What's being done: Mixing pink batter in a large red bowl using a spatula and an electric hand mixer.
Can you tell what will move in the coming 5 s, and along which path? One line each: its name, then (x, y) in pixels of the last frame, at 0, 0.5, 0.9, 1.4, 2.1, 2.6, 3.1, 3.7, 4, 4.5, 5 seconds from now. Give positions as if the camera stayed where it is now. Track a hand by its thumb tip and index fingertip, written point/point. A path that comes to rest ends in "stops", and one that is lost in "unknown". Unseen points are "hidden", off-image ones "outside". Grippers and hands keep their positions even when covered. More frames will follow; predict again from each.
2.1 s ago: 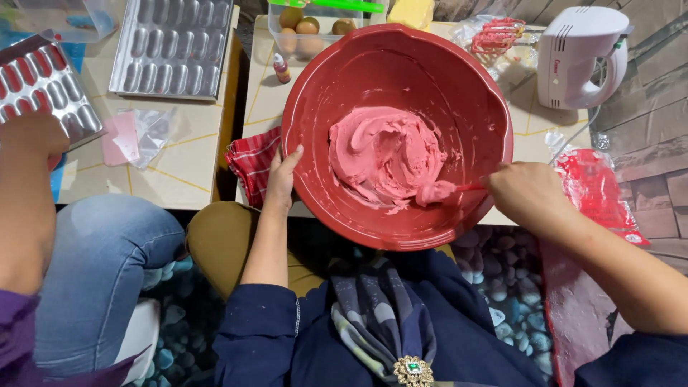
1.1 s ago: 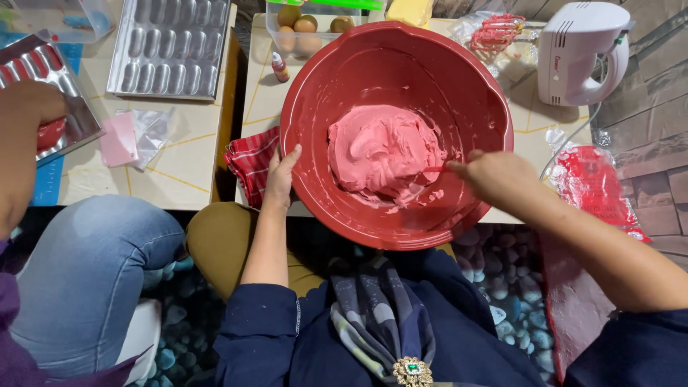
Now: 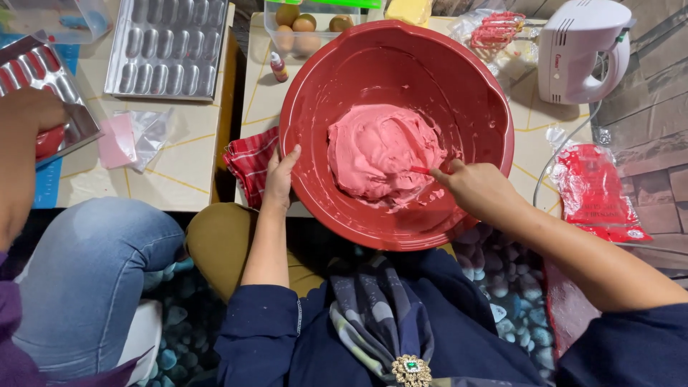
red spatula: (415, 170) (424, 195) (418, 122) (440, 164) (423, 126) (437, 184) (401, 187) (397, 151) (428, 165) (387, 191) (412, 131)
left hand: (298, 148)/(292, 135) (300, 146)/(293, 133) (300, 147)/(293, 134) (299, 146)/(294, 133) (298, 146)/(295, 134) (297, 145)/(294, 135) (319, 169)/(304, 161) (288, 121)/(274, 115) (295, 119)/(284, 102) (311, 170)/(287, 159) (335, 192)/(296, 197)
right hand: (460, 184)/(438, 170) (466, 204)/(449, 195) (458, 150)/(443, 134) (494, 180)/(480, 171) (465, 148)/(450, 133) (480, 196)/(469, 189) (425, 195)/(414, 183) (427, 172)/(409, 157) (470, 175)/(457, 167) (417, 197)/(404, 191) (437, 147)/(428, 142)

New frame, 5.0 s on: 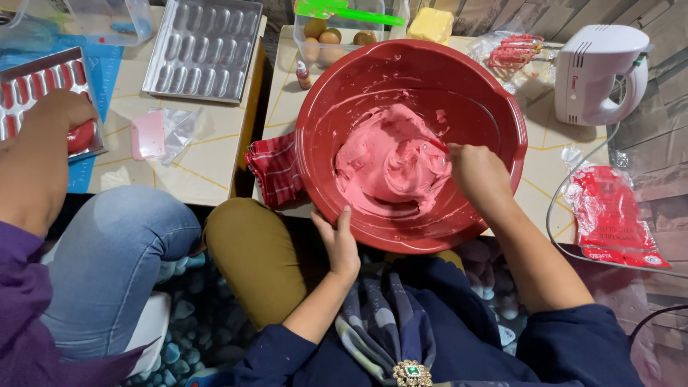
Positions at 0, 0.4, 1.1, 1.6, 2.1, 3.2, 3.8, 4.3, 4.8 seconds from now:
large red mixing bowl: (411, 146) (412, 146) (408, 134) (410, 145) (409, 151) (400, 141) (397, 142) (403, 151) (409, 141)
red spatula: (432, 141) (398, 169) (426, 195) (432, 131) (403, 185) (376, 174) (423, 172) (371, 206) (394, 142)
left hand: (354, 194)/(314, 198) (319, 141)/(310, 123) (319, 150)/(305, 131) (348, 202)/(320, 191) (318, 129)/(310, 115) (335, 189)/(312, 182) (277, 134)/(266, 126) (312, 133)/(303, 116) (345, 189)/(317, 179)
right hand: (457, 158)/(448, 152) (422, 187)/(408, 172) (459, 215)/(444, 199) (462, 154)/(451, 142) (440, 201)/(422, 186) (401, 188)/(389, 179) (464, 191)/(454, 185) (395, 217)/(389, 205) (421, 165)/(417, 160)

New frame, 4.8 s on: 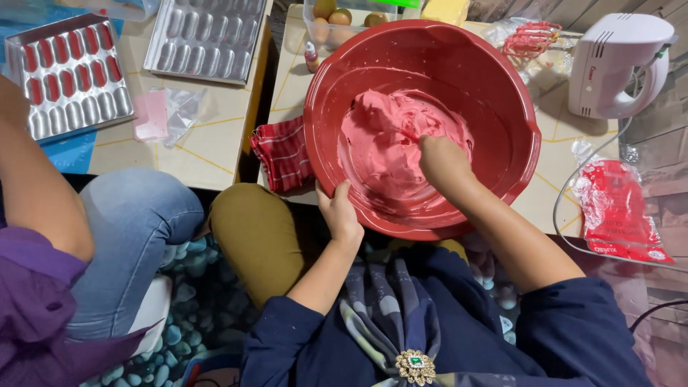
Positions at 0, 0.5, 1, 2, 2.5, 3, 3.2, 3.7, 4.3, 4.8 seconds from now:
red spatula: (404, 131) (443, 135) (430, 177) (458, 112) (442, 147) (444, 157) (444, 163) (442, 159) (426, 174) (389, 126)
white electric hand mixer: (613, 66) (613, 66) (613, 66) (613, 66) (613, 66) (613, 66) (613, 66) (613, 66) (613, 66) (663, 60)
left hand: (354, 177)/(325, 166) (352, 178)/(322, 166) (346, 175)/(319, 160) (336, 160)/(313, 144) (335, 160)/(312, 144) (334, 156)/(313, 141) (335, 156)/(316, 141) (333, 153)/(316, 139) (426, 187)/(433, 163) (369, 125)/(374, 122)
right hand: (431, 155)/(427, 150) (480, 157)/(475, 153) (477, 190)/(456, 173) (484, 147)/(491, 153) (464, 168)/(467, 167) (480, 181)/(484, 186) (477, 185)/(478, 186) (483, 180)/(472, 170) (439, 185)/(431, 166) outside

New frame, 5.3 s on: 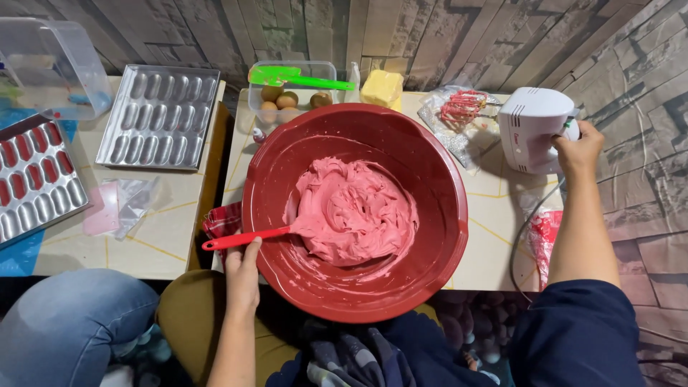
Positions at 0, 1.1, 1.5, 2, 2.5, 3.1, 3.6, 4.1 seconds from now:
white electric hand mixer: (534, 130) (571, 175) (547, 247) (465, 300) (390, 327) (326, 341) (305, 274) (219, 300)
left hand: (255, 242)/(248, 228) (241, 268)/(221, 255) (470, 363)/(495, 341) outside/(493, 347) outside/(438, 346) (344, 374)/(342, 326) (280, 323)/(270, 281) (107, 334)/(97, 308)
right hand: (557, 136)/(565, 124) (590, 200)/(608, 183) (568, 270)/(588, 254) (501, 336)/(511, 311) (417, 379)/(434, 343) (504, 186)/(509, 176) (456, 157)/(459, 158) (505, 121)/(504, 122)

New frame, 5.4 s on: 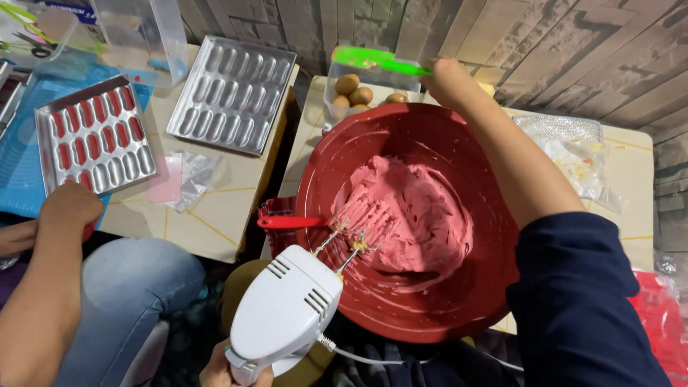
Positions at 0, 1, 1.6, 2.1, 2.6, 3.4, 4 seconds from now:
white electric hand mixer: (285, 310) (319, 294) (319, 296) (346, 312) (322, 315) (297, 291) (290, 288)
green spatula: (387, 61) (439, 226) (447, 237) (452, 267) (468, 243) (437, 264) (435, 269)
left hand: (83, 209)/(81, 208) (228, 305)/(217, 285) (304, 335)/(281, 325) (322, 339)/(308, 340) (312, 358)/(275, 346) (272, 321)/(238, 337) (274, 325)/(257, 304)
right hand: (424, 81)/(429, 78) (489, 269)/(477, 246) (501, 269)/(495, 253) (518, 290)/(507, 271) (528, 266)/(522, 252) (484, 295)/(479, 276) (478, 300)/(476, 283)

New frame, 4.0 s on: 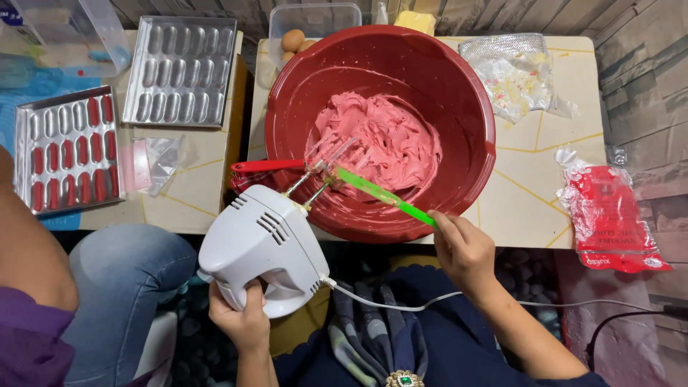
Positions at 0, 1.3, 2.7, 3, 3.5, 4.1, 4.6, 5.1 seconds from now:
white electric hand mixer: (263, 249) (274, 251) (289, 251) (282, 248) (282, 249) (288, 251) (285, 248) (294, 252)
green spatula: (393, 201) (437, 163) (419, 188) (409, 202) (442, 176) (420, 168) (427, 189) (462, 176)
left hand: (253, 286)/(233, 269) (257, 277)/(249, 262) (260, 275)/(264, 271) (261, 275)/(260, 272) (263, 276)/(259, 267) (278, 287)/(265, 267) (280, 294)/(261, 276) (278, 295)/(255, 285)
right hand: (442, 225)/(436, 207) (464, 211)/(461, 193) (460, 219)/(454, 200) (458, 223)/(451, 207) (484, 213)/(478, 193) (459, 207)/(443, 201) (482, 216)/(479, 201) (525, 188)/(520, 182)

